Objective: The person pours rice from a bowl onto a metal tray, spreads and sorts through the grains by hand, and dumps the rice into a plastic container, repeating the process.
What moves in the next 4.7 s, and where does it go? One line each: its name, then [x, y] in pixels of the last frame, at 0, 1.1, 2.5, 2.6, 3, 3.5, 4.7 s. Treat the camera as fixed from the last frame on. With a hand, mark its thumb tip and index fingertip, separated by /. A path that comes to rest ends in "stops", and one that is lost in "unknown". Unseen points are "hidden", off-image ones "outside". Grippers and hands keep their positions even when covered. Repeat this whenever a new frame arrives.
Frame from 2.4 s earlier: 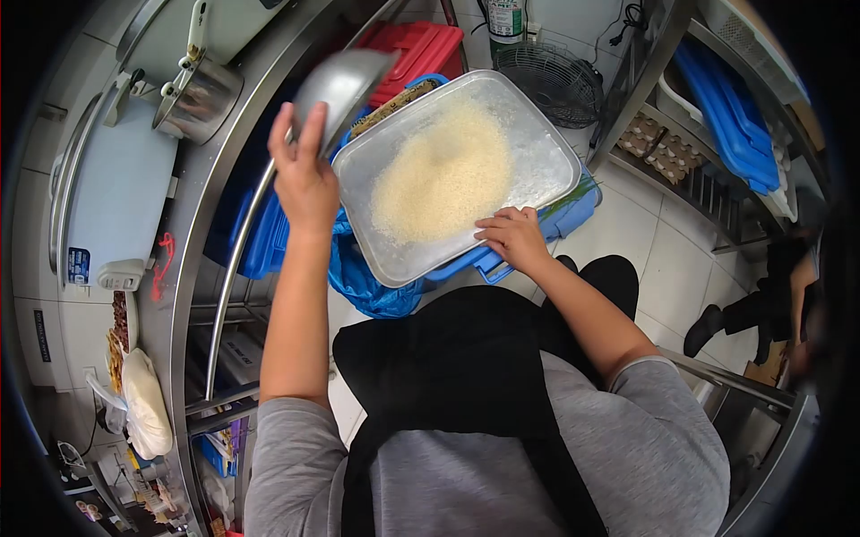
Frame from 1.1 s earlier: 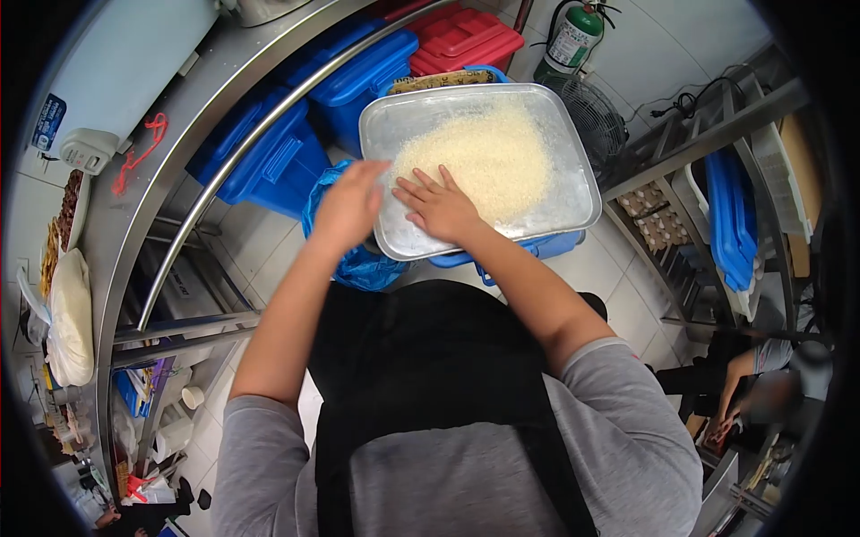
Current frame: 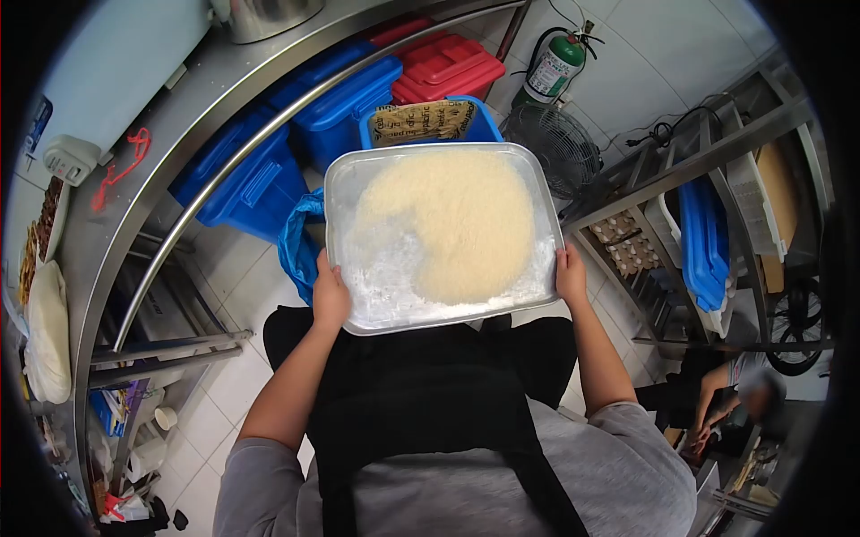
rectangular metal tray of rice: [442, 238] [445, 228] [439, 198] [439, 197] [437, 205] stops
left hand: [336, 259]/[325, 237] [335, 255]/[326, 232] [338, 231]/[327, 212] [339, 232]/[328, 214] [320, 191]/[304, 160] [240, 114]/[248, 100] [241, 102]/[245, 86]
right hand: [560, 241]/[560, 232] [559, 242]/[560, 234] [554, 215]/[557, 218] [552, 214]/[557, 216] [484, 226]/[503, 195] [356, 270]/[341, 238] [368, 193]/[362, 164]

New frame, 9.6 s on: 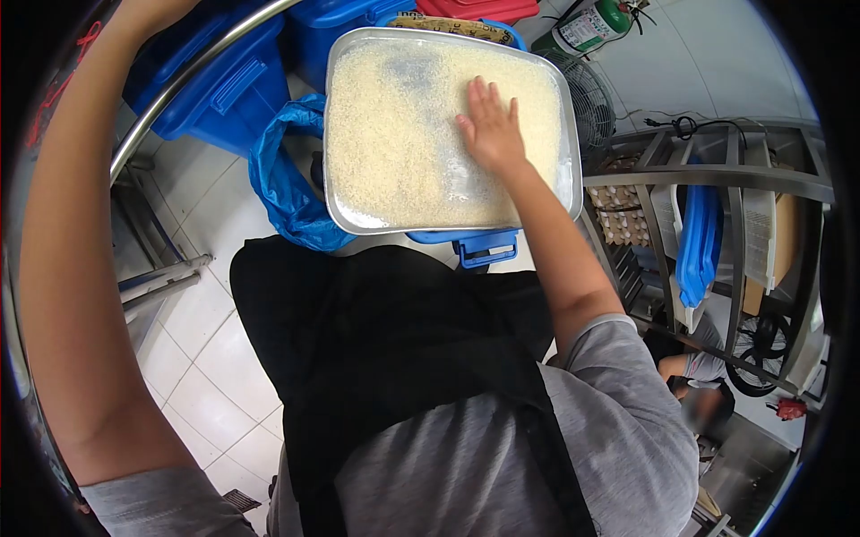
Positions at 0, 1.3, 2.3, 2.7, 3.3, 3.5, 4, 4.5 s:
right hand: [459, 116]/[473, 82] [403, 72]/[416, 47] [481, 67]/[494, 47] [481, 89]/[473, 83] [478, 93]/[472, 86] [479, 90]/[471, 82] [475, 89]/[469, 82] [470, 89]/[472, 80]

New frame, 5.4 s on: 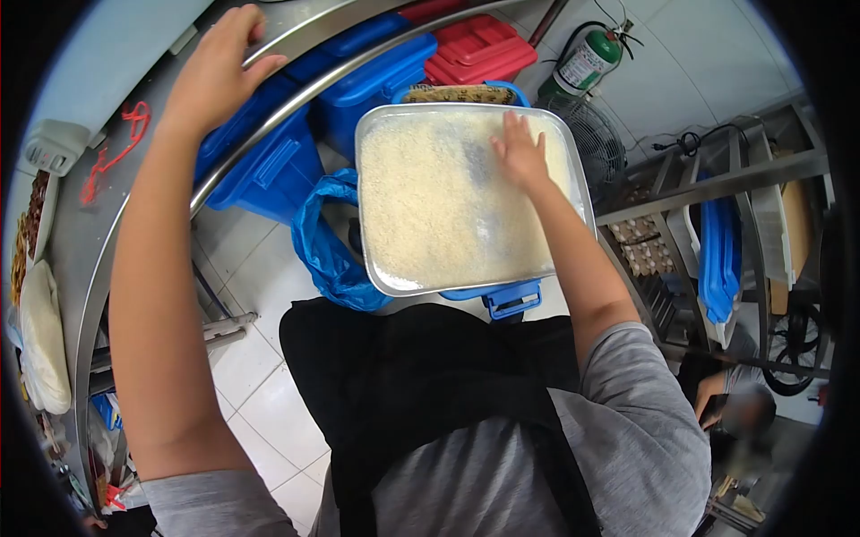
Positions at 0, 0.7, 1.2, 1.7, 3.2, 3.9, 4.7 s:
right hand: [494, 140]/[509, 113] [451, 152]/[457, 127] [473, 165]/[479, 141] [440, 221]/[444, 187] [503, 240]/[499, 235] [507, 235]/[503, 229] [505, 239]/[497, 227]

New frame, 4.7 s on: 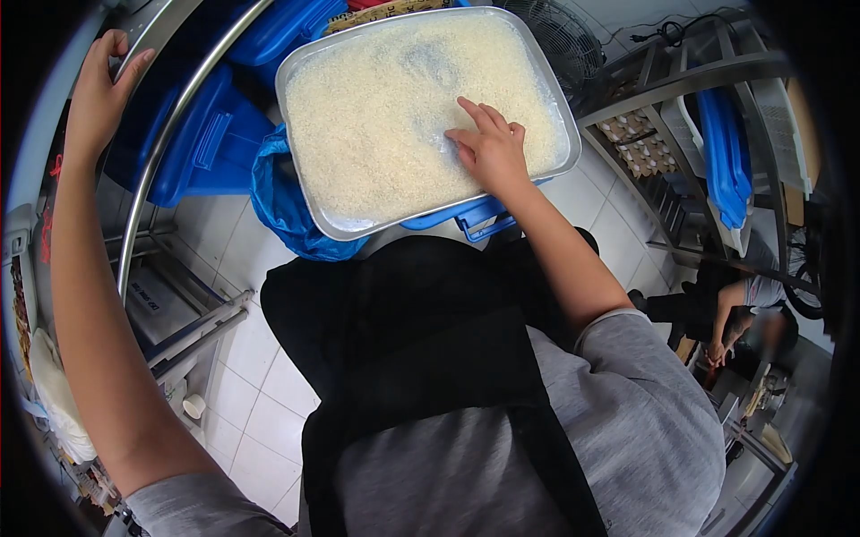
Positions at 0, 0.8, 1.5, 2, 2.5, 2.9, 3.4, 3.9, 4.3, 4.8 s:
left hand: [148, 48]/[121, 54] [147, 48]/[121, 52] [141, 54]/[103, 54] [141, 52]/[104, 46] [147, 48]/[111, 47] stops
right hand: [464, 150]/[452, 138] [458, 142]/[456, 137] [159, 3]/outside [426, 56]/[431, 21] [438, 101]/[447, 66] [416, 99]/[420, 65] [405, 100]/[410, 69] unknown

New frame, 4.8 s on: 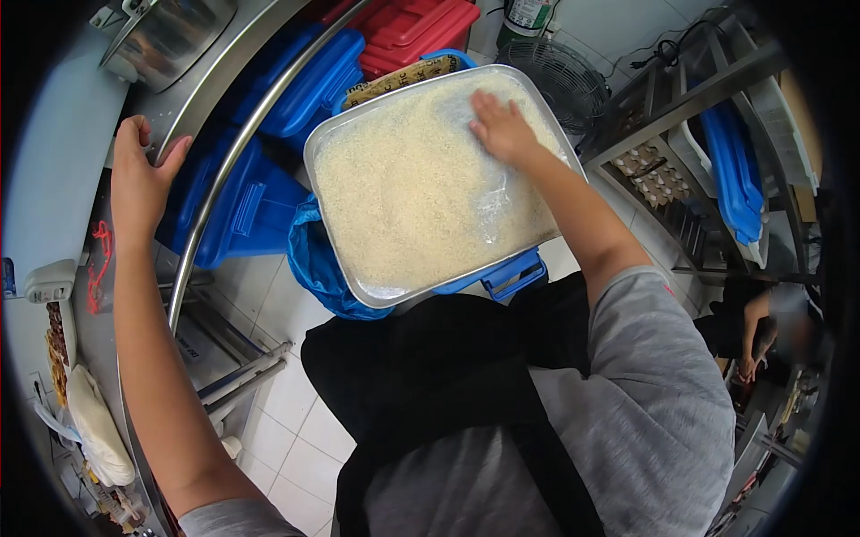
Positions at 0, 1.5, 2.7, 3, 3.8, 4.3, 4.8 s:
right hand: [477, 117]/[482, 92] [458, 189]/[461, 153] [540, 214]/[528, 219] [533, 228]/[514, 231] [406, 244]/[388, 209] [421, 222]/[410, 189] [482, 130]/[479, 105]

